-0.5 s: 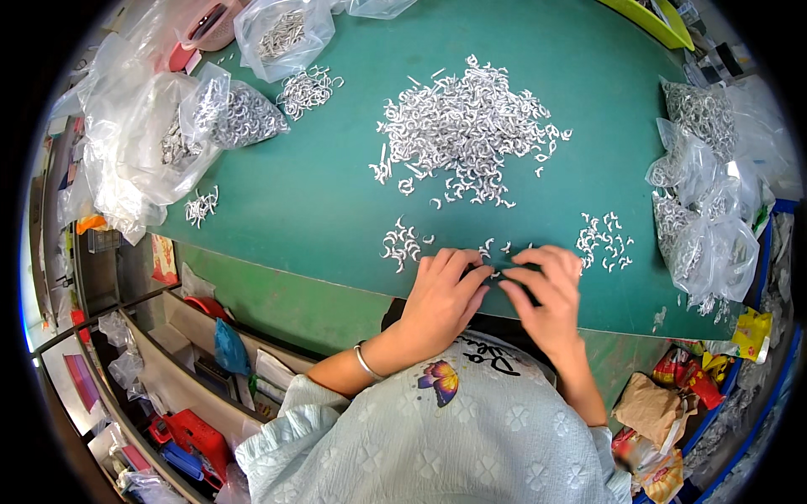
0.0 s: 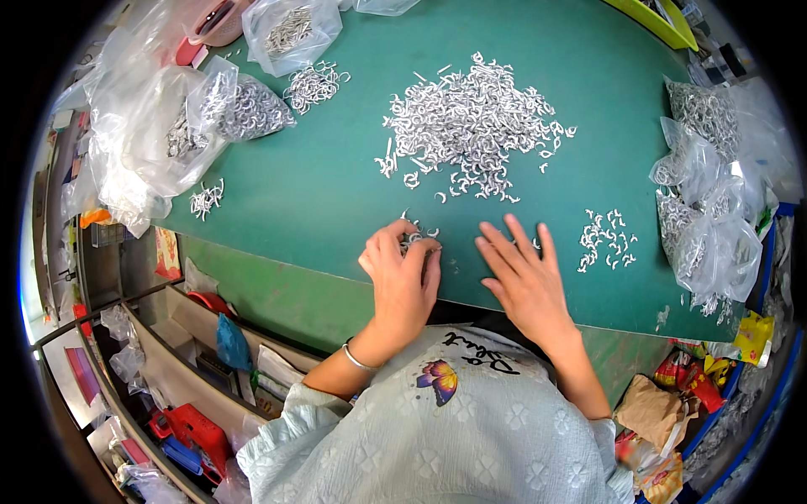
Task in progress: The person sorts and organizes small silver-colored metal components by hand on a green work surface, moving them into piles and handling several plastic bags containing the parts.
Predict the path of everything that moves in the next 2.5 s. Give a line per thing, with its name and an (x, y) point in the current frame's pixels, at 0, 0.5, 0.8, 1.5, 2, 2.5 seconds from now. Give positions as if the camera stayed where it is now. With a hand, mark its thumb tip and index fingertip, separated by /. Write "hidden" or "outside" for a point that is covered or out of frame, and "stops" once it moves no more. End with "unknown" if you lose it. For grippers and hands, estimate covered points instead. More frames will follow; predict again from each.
small curved silver metal pieces: (509, 198) (509, 195) (513, 228) (485, 235) (541, 246) (589, 256)
left hand: (432, 260)/(435, 246) (446, 219)/(450, 189) (461, 259)/(482, 224) (475, 251)/(486, 215) (444, 250)/(447, 235) (446, 250)/(450, 235)
right hand: (494, 282)/(488, 242) (497, 242)/(514, 186) (508, 272)/(524, 211) (494, 293)/(499, 238) (515, 287)/(521, 236) (529, 293)/(542, 243)

